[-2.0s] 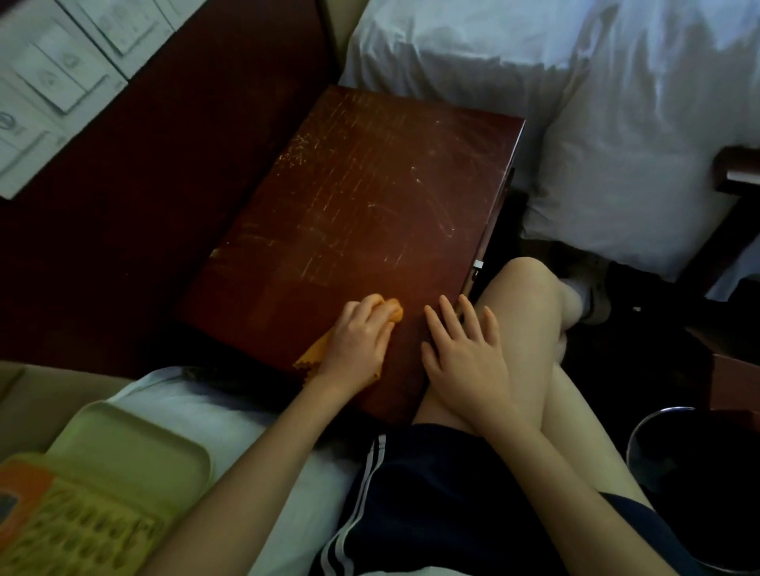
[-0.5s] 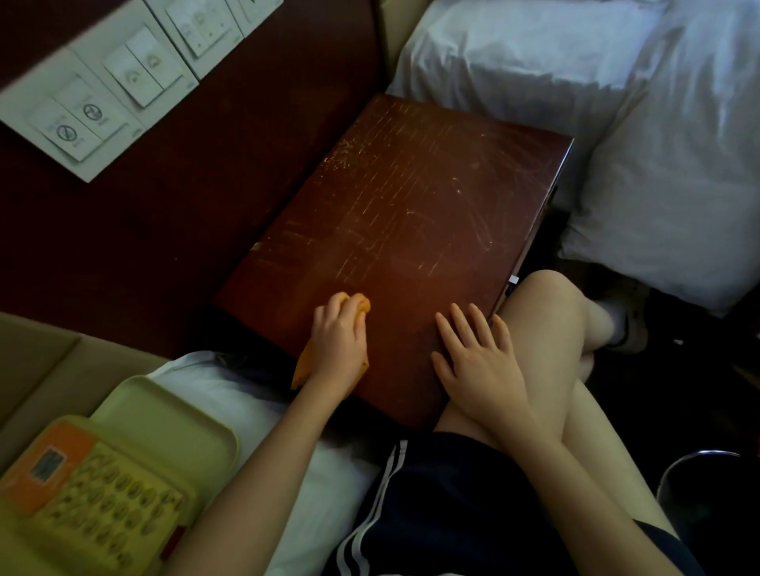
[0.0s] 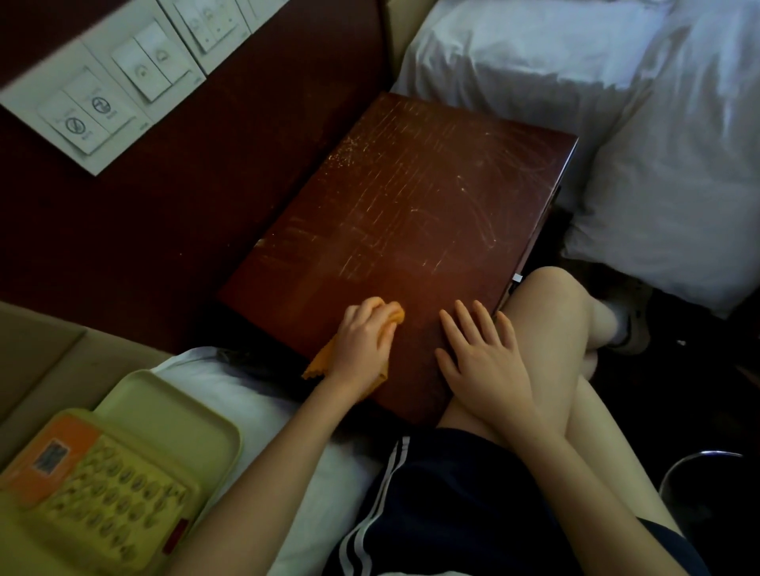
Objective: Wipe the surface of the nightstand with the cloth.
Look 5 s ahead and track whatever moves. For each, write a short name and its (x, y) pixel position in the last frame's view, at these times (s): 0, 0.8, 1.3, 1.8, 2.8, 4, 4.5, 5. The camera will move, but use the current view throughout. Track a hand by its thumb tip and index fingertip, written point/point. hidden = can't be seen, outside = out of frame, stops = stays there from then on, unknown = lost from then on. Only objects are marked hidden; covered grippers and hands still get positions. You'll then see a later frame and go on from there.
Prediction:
orange cleaning cloth: (357, 348) (318, 338) (343, 339) (347, 312) (326, 335) (367, 330) (338, 301) (311, 330)
left hand: (389, 322)/(394, 302) (333, 298)/(335, 285) (372, 315)/(377, 297) (369, 281)/(369, 267) (346, 300)/(347, 285) (398, 307)/(404, 289) (350, 268)/(350, 256) (326, 291)/(329, 279)

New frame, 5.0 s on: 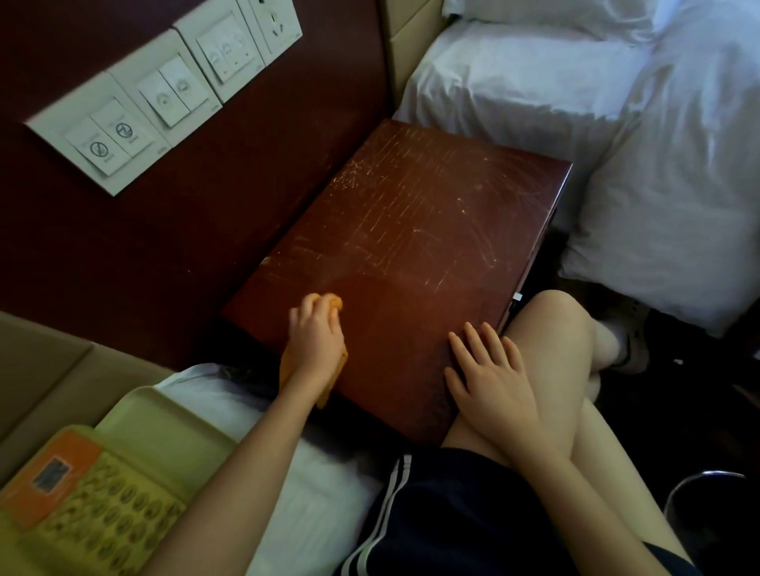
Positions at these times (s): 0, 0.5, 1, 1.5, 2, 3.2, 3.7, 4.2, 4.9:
orange cleaning cloth: (315, 347) (374, 352) (348, 315) (333, 332) (383, 353) (273, 323) (276, 332) (316, 336) (315, 330)
left hand: (331, 308)/(333, 297) (410, 331)/(416, 314) (366, 282)/(366, 271) (355, 301)/(357, 287) (418, 336)/(427, 320) (277, 286)/(280, 278) (296, 300)/(301, 288) (349, 314)/(358, 300) (347, 308)/(356, 292)
right hand: (445, 364)/(451, 327) (449, 369)/(456, 334) (451, 372)/(459, 337) (452, 370)/(459, 335) (452, 368)/(457, 331) (418, 355)/(419, 315) (425, 359)/(427, 319) stops

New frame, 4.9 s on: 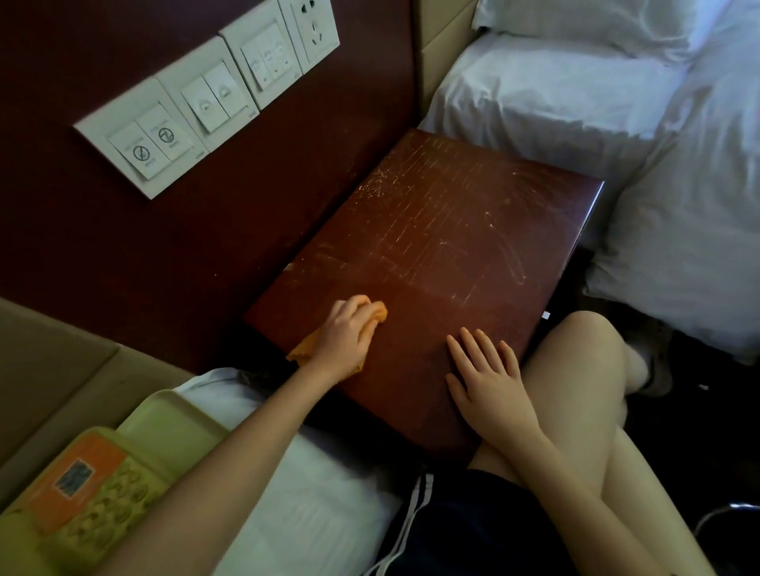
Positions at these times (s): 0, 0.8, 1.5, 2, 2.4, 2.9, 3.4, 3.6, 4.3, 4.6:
orange cleaning cloth: (338, 340) (338, 345) (328, 346) (276, 322) (262, 319) (268, 332) (274, 323) (268, 313) (273, 306) (282, 312)
left hand: (372, 319)/(381, 303) (369, 322)/(377, 306) (360, 326)/(368, 311) (293, 289)/(298, 281) (273, 285)/(277, 278) (281, 301)/(287, 293) (289, 297)/(294, 288) (277, 277)/(283, 274) (286, 264)/(291, 259) (306, 281)/(312, 272)
right hand: (450, 376)/(454, 338) (449, 373)/(453, 336) (450, 377)/(454, 337) (449, 375)/(452, 336) (449, 374)/(452, 335) (445, 368)/(450, 329) (445, 360)/(450, 322) (447, 359)/(452, 321) (445, 359)/(452, 320) (448, 359)/(454, 327)

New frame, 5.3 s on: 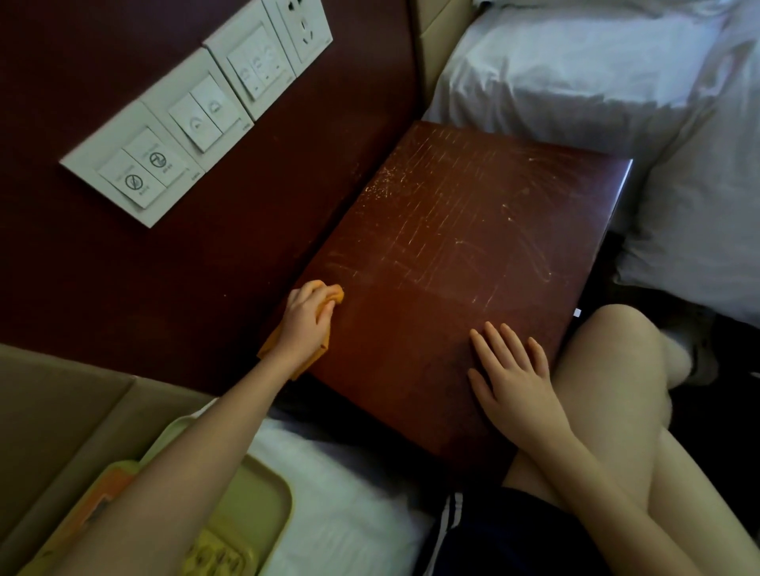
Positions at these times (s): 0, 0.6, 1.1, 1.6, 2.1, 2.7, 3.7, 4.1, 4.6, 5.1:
orange cleaning cloth: (303, 331) (315, 318) (306, 313) (315, 335) (347, 337) (342, 320) (319, 330) (311, 304) (335, 339) (366, 325)
left hand: (329, 301)/(334, 287) (336, 283)/(341, 274) (316, 274)/(320, 268) (336, 299)/(341, 288) (375, 314)/(381, 299) (363, 290)/(367, 277) (349, 305)/(357, 291) (321, 267)/(324, 259) (366, 318)/(376, 306) (396, 306)/(406, 292)

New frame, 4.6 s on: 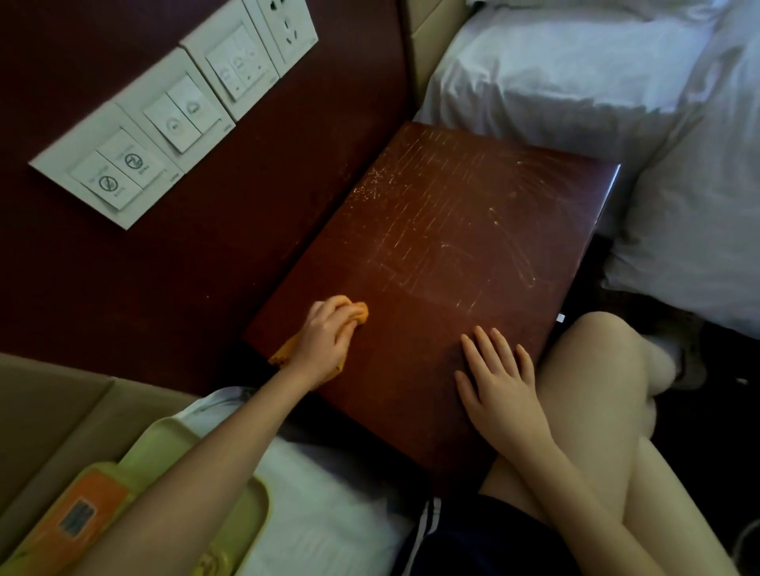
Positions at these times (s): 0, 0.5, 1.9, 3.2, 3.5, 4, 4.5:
orange cleaning cloth: (318, 341) (350, 327) (362, 340) (398, 345) (380, 325) (400, 356) (429, 332)
left hand: (350, 320)/(361, 308) (381, 309)/(391, 295) (395, 317)/(404, 303) (431, 320)/(437, 304) (401, 293)/(404, 282) (440, 336)/(449, 323) (459, 305)/(463, 293)
right hand: (457, 369)/(464, 330) (459, 370)/(465, 330) (462, 373)/(469, 333) (479, 388)/(487, 348) (485, 389)/(493, 348) (510, 400)/(519, 357) (517, 406)/(525, 361)

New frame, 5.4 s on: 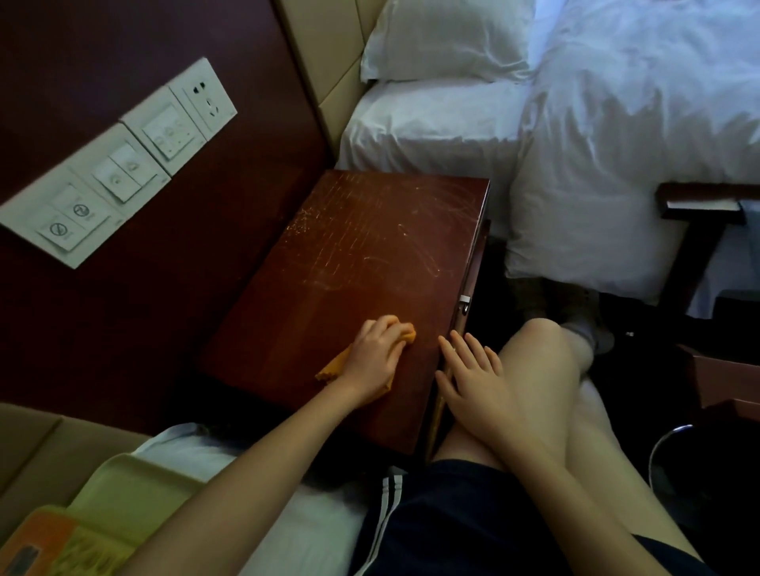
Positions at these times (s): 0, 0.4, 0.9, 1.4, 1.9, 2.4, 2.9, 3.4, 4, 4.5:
orange cleaning cloth: (367, 360) (377, 329) (355, 344) (372, 357) (378, 325) (366, 324) (367, 343) (393, 334) (398, 324) (389, 316)
left hand: (401, 338)/(408, 325) (394, 297)/(396, 287) (379, 313)/(383, 303) (404, 338)/(413, 327) (400, 296)/(404, 287) (384, 292)/(389, 284) (396, 317)/(402, 305) (423, 312)/(429, 299) (423, 299)/(427, 288) (407, 281)/(409, 273)

